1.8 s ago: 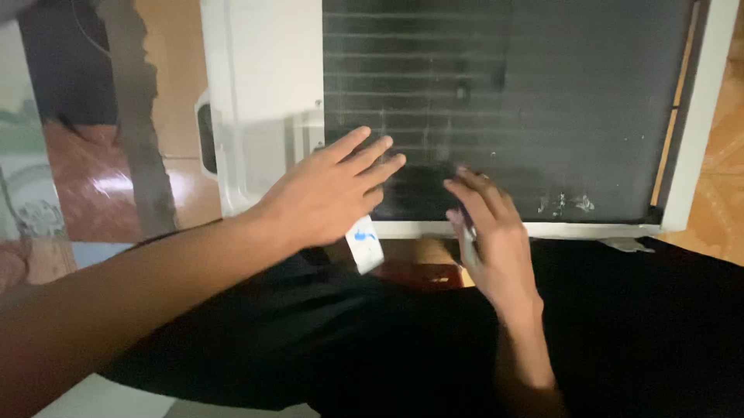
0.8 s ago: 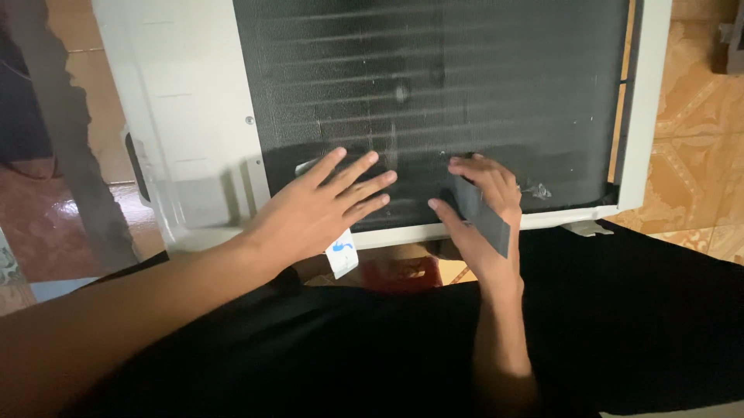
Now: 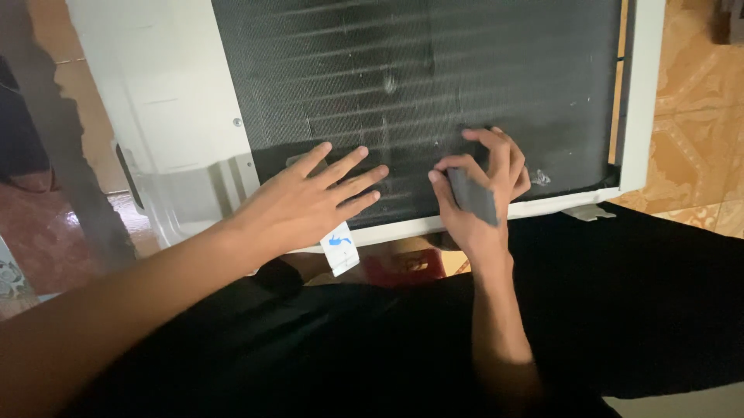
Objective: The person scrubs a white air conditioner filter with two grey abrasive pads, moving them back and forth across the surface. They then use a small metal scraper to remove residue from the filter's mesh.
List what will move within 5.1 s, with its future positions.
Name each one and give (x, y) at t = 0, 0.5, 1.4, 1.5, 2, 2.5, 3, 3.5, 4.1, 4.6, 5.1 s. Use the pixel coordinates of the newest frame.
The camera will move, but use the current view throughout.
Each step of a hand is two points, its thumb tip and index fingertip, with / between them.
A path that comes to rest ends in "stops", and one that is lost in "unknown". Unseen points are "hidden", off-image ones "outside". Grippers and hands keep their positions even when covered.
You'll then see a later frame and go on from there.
metal scraper with white label: (325, 223) (337, 217) (305, 156) (306, 154) (325, 165) (325, 165) (313, 135) (314, 133) (312, 130) (317, 128) (319, 124)
plain grey metal scraper: (472, 196) (511, 180) (499, 179) (489, 172) (459, 163) (466, 167) (468, 160) (457, 175) (472, 170) (458, 168) (461, 166)
left hand: (333, 208)/(370, 193) (322, 194)/(331, 188) (352, 180)/(332, 142) (352, 190)/(334, 140) (363, 186)/(351, 146) (359, 175)/(354, 148) (346, 148)/(338, 117) (327, 123)/(348, 115) (345, 153)/(337, 122) (343, 143)/(339, 125) (336, 138)/(340, 129)
right hand: (430, 166)/(440, 171) (448, 174)/(459, 162) (448, 182)/(459, 145) (444, 178)/(459, 139) (416, 164)/(422, 155) (423, 167)/(436, 145) (450, 166)/(445, 140) (454, 164)/(482, 151) (493, 165)/(480, 165) (499, 148)/(478, 143) (481, 164)/(481, 142)

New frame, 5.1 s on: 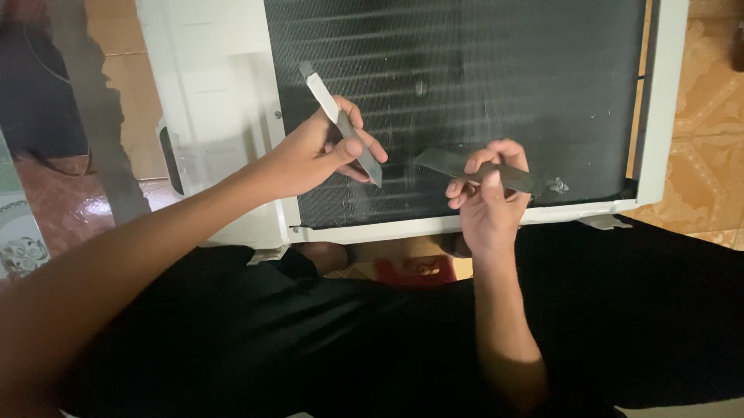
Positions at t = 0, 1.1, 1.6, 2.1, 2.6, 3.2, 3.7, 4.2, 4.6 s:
metal scraper with white label: (341, 122) (351, 128) (353, 127) (336, 140) (349, 160) (344, 137) (345, 160) (346, 159) (343, 137)
plain grey metal scraper: (479, 172) (475, 185) (479, 178) (471, 169) (487, 162) (504, 166) (497, 163) (469, 174) (486, 110)
left hand: (359, 137)/(360, 128) (345, 113)/(363, 134) (340, 105)/(360, 131) (374, 156)/(356, 141) (382, 195)/(368, 154) (375, 149)/(370, 132) (368, 162)/(395, 158) (362, 159)/(397, 137) (355, 132)/(392, 113)
right hand: (501, 170)/(500, 148) (513, 180)/(494, 176) (511, 174)/(494, 166) (467, 159)/(482, 119) (450, 166)/(485, 152) (480, 153)/(480, 128) (480, 152)/(483, 119) (452, 156)/(453, 133) (455, 104)/(460, 83)

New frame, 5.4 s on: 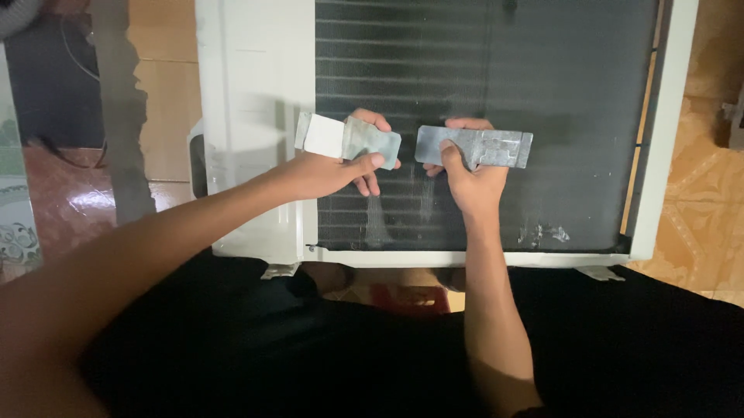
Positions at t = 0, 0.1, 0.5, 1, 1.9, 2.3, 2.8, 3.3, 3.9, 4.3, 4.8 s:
plain grey metal scraper: (474, 147) (471, 148) (473, 152) (468, 150) (450, 131) (537, 134) (529, 124) (514, 84) (504, 78) (519, 77) (519, 78)
right hand: (449, 143)/(449, 128) (446, 144)/(446, 128) (442, 147)/(442, 133) (437, 145)/(445, 123) (428, 134)/(432, 88) (506, 106)/(518, 99) (498, 112)/(505, 94) (478, 82)/(486, 70) (473, 75)/(483, 60) (483, 72)/(496, 57) (483, 74)/(497, 58)

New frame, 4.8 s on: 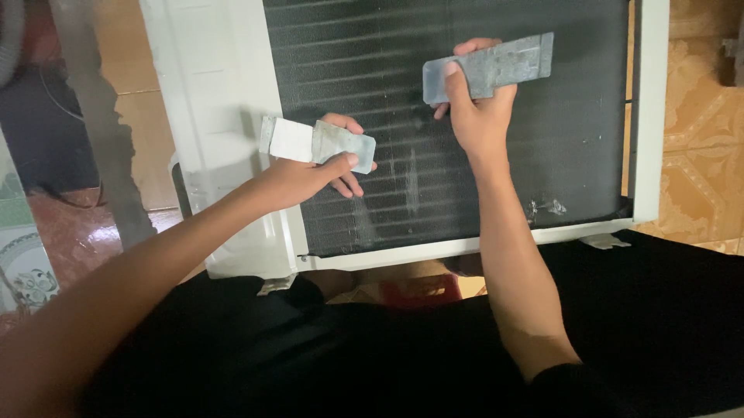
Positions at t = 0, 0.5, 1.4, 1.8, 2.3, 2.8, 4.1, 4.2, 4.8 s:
metal scraper with white label: (317, 144) (317, 146) (351, 235) (350, 239) (352, 233) stops
plain grey metal scraper: (488, 69) (482, 78) (466, 227) (459, 219) (475, 224) (465, 223) (483, 195) (489, 198) (461, 223)
left hand: (352, 160)/(359, 131) (352, 164)/(358, 134) (374, 252)/(395, 227) stops
right hand: (451, 69)/(463, 51) (446, 72)/(458, 58) (434, 215)/(438, 205) (431, 208)/(425, 199) (448, 212)/(440, 206) (442, 211)/(435, 205) (458, 187)/(449, 179) (462, 187)/(454, 181) (433, 210)/(427, 202)

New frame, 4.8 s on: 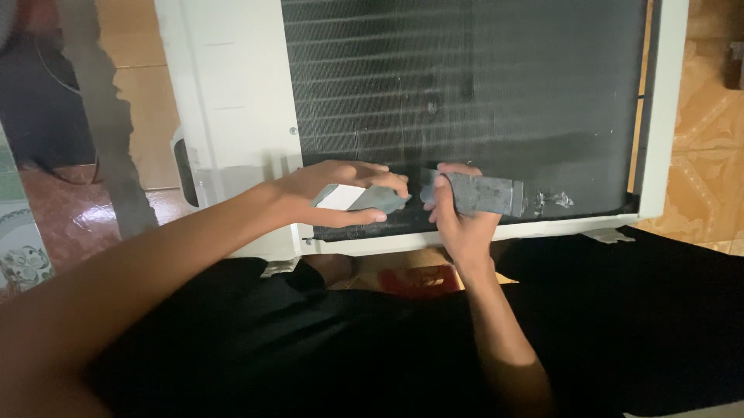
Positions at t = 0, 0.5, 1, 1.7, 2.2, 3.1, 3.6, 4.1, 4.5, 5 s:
metal scraper with white label: (359, 199) (356, 196) (358, 198) (358, 196) (357, 196) (313, 137) (312, 132) stops
plain grey metal scraper: (473, 193) (466, 188) (471, 184) (467, 189) (460, 180) (475, 172) (483, 166) (462, 171) (476, 168) (486, 163)
left hand: (383, 218)/(402, 198) (386, 217)/(406, 191) (383, 217)/(403, 194) (382, 216)/(402, 188) (382, 216)/(403, 189) (360, 140)/(364, 111) (359, 137)/(361, 108) (357, 136)/(361, 109) (350, 139)/(356, 103) (348, 139)/(354, 103)
right hand: (444, 178)/(438, 170) (438, 175)/(431, 165) (443, 176)/(434, 166) (438, 174)/(429, 167) (435, 166)/(424, 160) (447, 158)/(437, 152) (455, 157)/(446, 148) (436, 158)/(427, 152) (444, 158)/(444, 146) (453, 156)/(454, 145)

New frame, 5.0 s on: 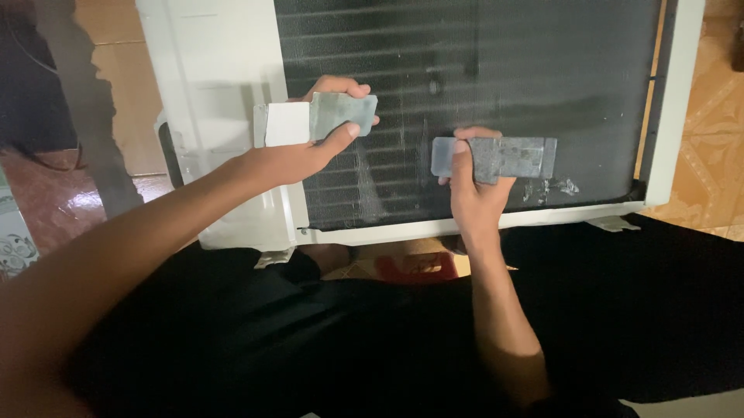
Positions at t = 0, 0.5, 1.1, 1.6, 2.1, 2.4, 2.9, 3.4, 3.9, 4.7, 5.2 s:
metal scraper with white label: (314, 120) (314, 120) (321, 144) (321, 138) (320, 137) (320, 135) (321, 133) (325, 134) (323, 131) stops
plain grey metal scraper: (493, 157) (480, 160) (515, 165) (481, 219) (467, 225) (446, 227) (415, 219) (407, 215) (414, 213) (414, 206) (418, 202)
left hand: (352, 131)/(359, 94) (353, 132)/(360, 95) (361, 155)/(362, 126) (360, 149)/(367, 129) (359, 149)/(367, 127) (359, 149)/(367, 127) (358, 147)/(367, 127) (364, 149)/(376, 123) (359, 143)/(371, 120) stops
right hand: (459, 149)/(460, 138) (449, 152)/(446, 142) (481, 147)/(481, 140) (440, 201)/(449, 188) (431, 210)/(442, 197) (410, 221)/(425, 207) (383, 211)/(391, 199) (380, 210)/(383, 197) (386, 204)/(391, 197) (382, 200)/(389, 193) (388, 193)/(394, 186)

